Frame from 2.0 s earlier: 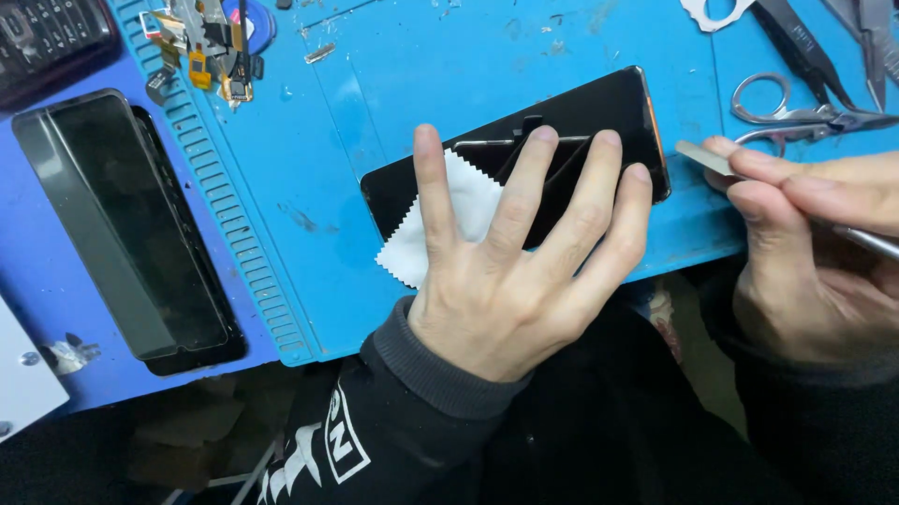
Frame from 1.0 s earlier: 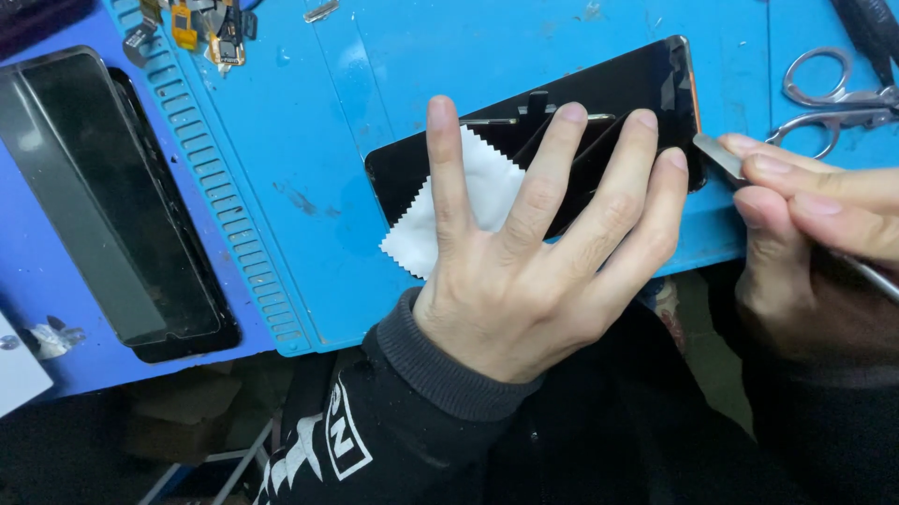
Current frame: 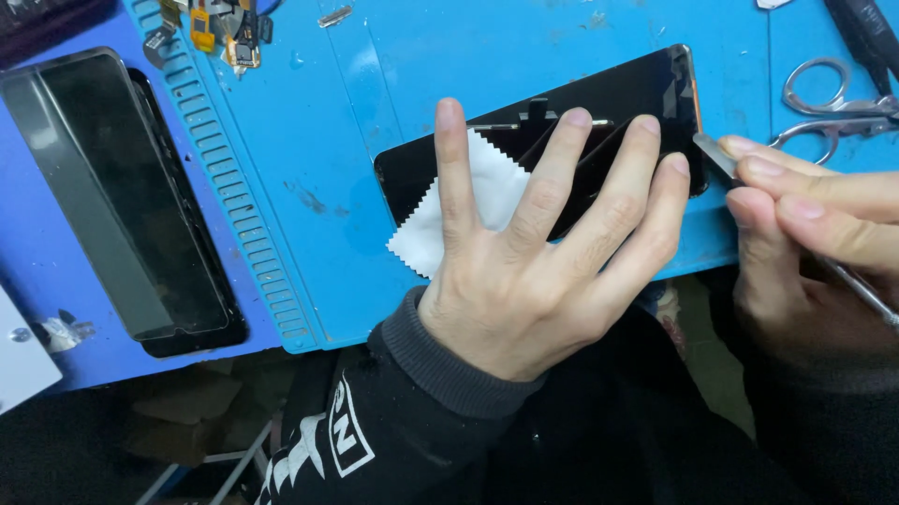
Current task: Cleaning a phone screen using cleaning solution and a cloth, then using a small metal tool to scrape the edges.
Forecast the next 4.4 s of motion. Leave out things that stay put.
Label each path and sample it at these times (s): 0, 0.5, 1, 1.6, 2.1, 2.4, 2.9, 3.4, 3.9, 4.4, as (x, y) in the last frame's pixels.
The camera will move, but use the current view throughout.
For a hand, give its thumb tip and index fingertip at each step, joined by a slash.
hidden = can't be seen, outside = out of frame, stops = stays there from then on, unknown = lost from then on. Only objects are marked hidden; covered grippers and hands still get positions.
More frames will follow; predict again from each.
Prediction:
metal scraping tool: (812, 245) (816, 245) (810, 239) (809, 241) (812, 234) (812, 197) (808, 195) (802, 190) (803, 194) (807, 198)
right hand: (747, 192)/(802, 197) (739, 189)/(802, 198) (732, 189)/(792, 184) (741, 189)/(797, 195) (738, 176)/(795, 182) (739, 150)/(789, 154) (736, 146)/(781, 148) (727, 145)/(779, 144) (734, 146)/(787, 149) (739, 143)/(788, 144)

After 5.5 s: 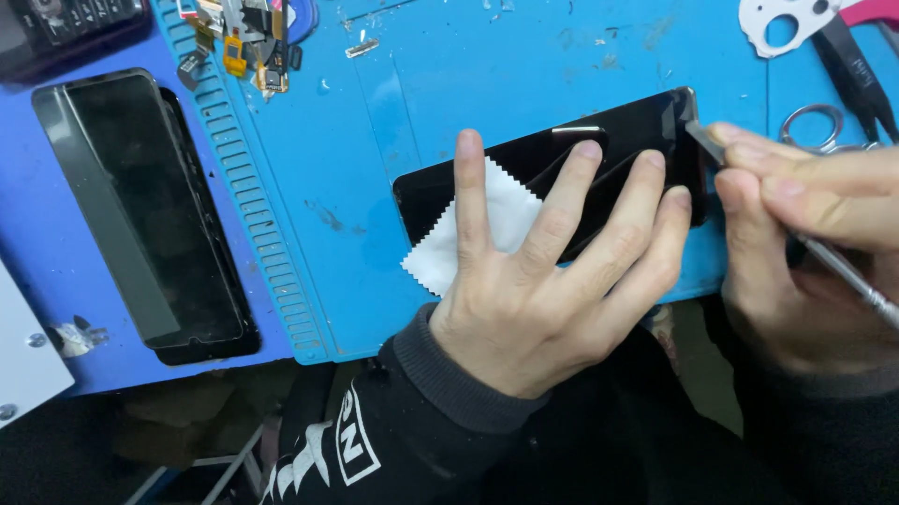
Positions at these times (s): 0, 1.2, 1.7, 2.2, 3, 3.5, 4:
metal scraping tool: (801, 234) (819, 184) (811, 182) (816, 187) (812, 186) (818, 184) (818, 178)
right hand: (743, 188)/(785, 195) (747, 144)/(764, 145) (751, 149)/(765, 147) (751, 146)/(757, 143) (753, 145)/(752, 140) (754, 143)/(766, 141) (750, 136)/(750, 130)

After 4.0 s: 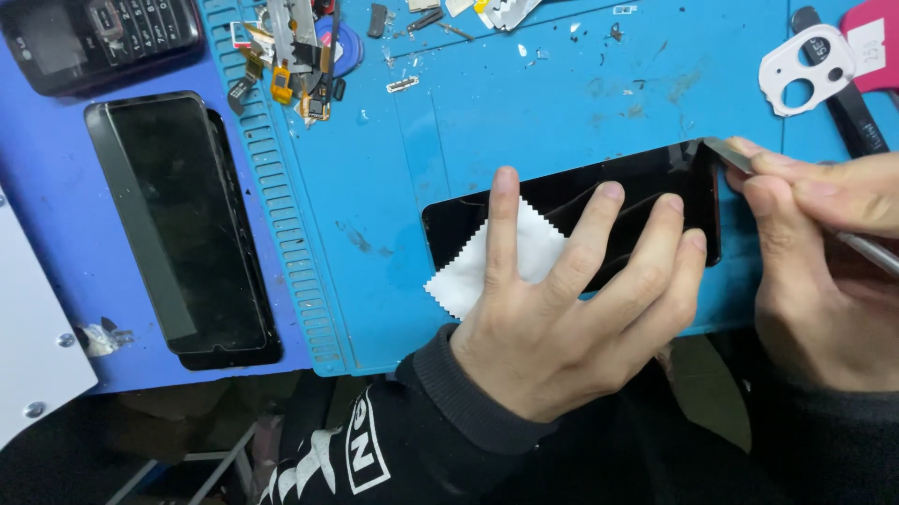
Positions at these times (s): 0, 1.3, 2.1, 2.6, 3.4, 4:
metal scraping tool: (829, 227) (858, 175) (833, 206) (829, 204) stops
right hand: (765, 181)/(765, 176) (897, 187)/(835, 190) (777, 165)/(771, 174) (770, 163)/(764, 168) (767, 156)/(760, 157) (773, 165)/(764, 167)

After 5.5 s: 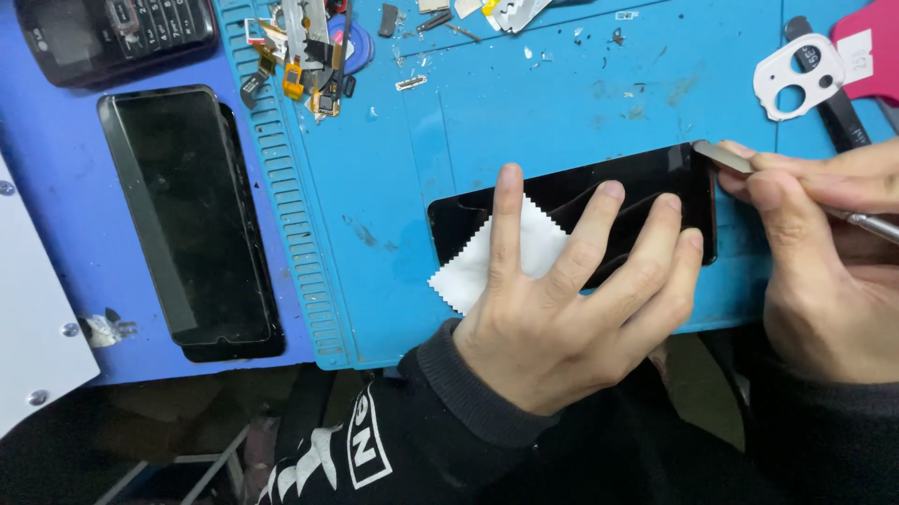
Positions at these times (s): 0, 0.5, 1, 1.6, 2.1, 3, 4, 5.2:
metal scraping tool: (825, 209) (831, 208) (823, 211) (830, 205) (880, 183) (878, 345) (844, 302) (851, 308)
black smartphone with orange edge: (573, 224) (574, 223) (579, 223) (572, 220) (574, 218) (594, 234) stops
white cleaning cloth: (497, 255) (499, 254) (503, 255) (497, 253) (497, 251) (515, 263) stops
left hand: (669, 281)/(687, 233) (671, 282)/(689, 234) (678, 279)/(692, 234) (681, 281)/(690, 232) (677, 274)/(688, 233) (653, 302)/(680, 278) (649, 302)/(672, 284) (654, 308)/(676, 290)
right hand: (775, 167)/(765, 164) (776, 167)/(770, 172) (771, 170)/(768, 178) (773, 171)/(767, 171) (854, 181)/(836, 168) (816, 299)/(834, 315) (786, 262)/(806, 275) (791, 275)/(806, 281)

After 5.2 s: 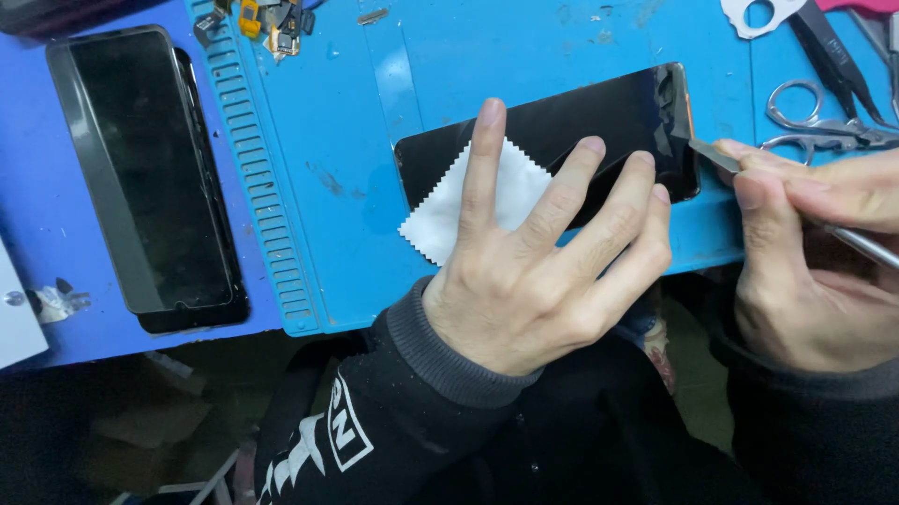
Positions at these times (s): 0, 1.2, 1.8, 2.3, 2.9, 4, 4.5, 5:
metal scraping tool: (815, 222) (806, 156) (817, 165) (811, 168) (819, 174) stops
left hand: (613, 233)/(631, 210) (607, 238)/(625, 221) (608, 238)/(624, 225) stops
right hand: (753, 201)/(767, 201) (826, 134)/(762, 168) (820, 160)/(768, 180) (792, 155)/(747, 177) (797, 163)/(749, 179) (789, 159)/(756, 180) (804, 161)/(760, 177) (792, 157)/(758, 177)

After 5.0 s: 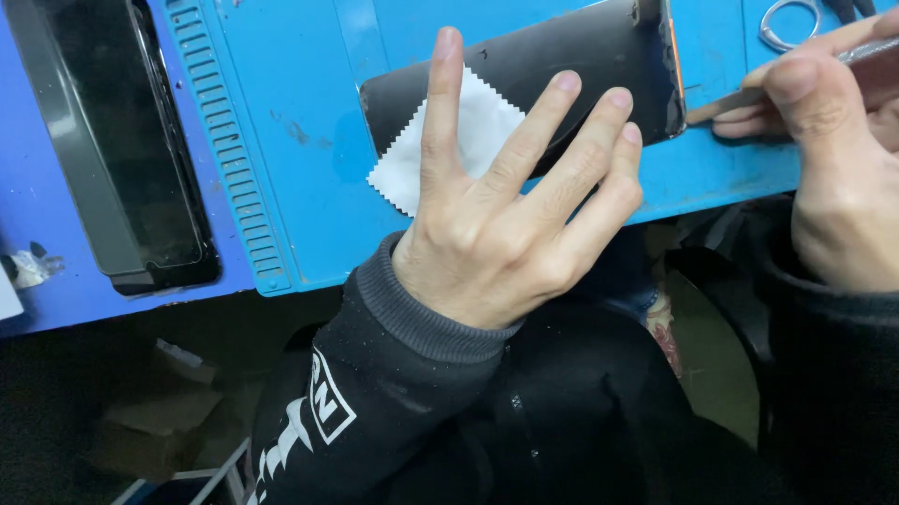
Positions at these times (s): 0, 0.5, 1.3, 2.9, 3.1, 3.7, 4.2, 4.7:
metal scraping tool: (815, 70) (800, 85) (798, 80) outside stops
black smartphone with orange edge: (524, 105) (525, 105) (526, 104) (526, 72) (526, 72) (503, 67) (502, 75) (526, 188)
white cleaning cloth: (447, 146) (447, 144) (449, 147) (462, 120) (442, 127) (638, 91) (598, 101) (563, 93)
left hand: (584, 168)/(604, 155) (584, 165)/(601, 156) (584, 164)/(582, 181) (389, 166)/(373, 151) (353, 151)/(295, 57) (472, 180)/(416, 46) (494, 180)/(442, 8) (495, 358)/(507, 290)

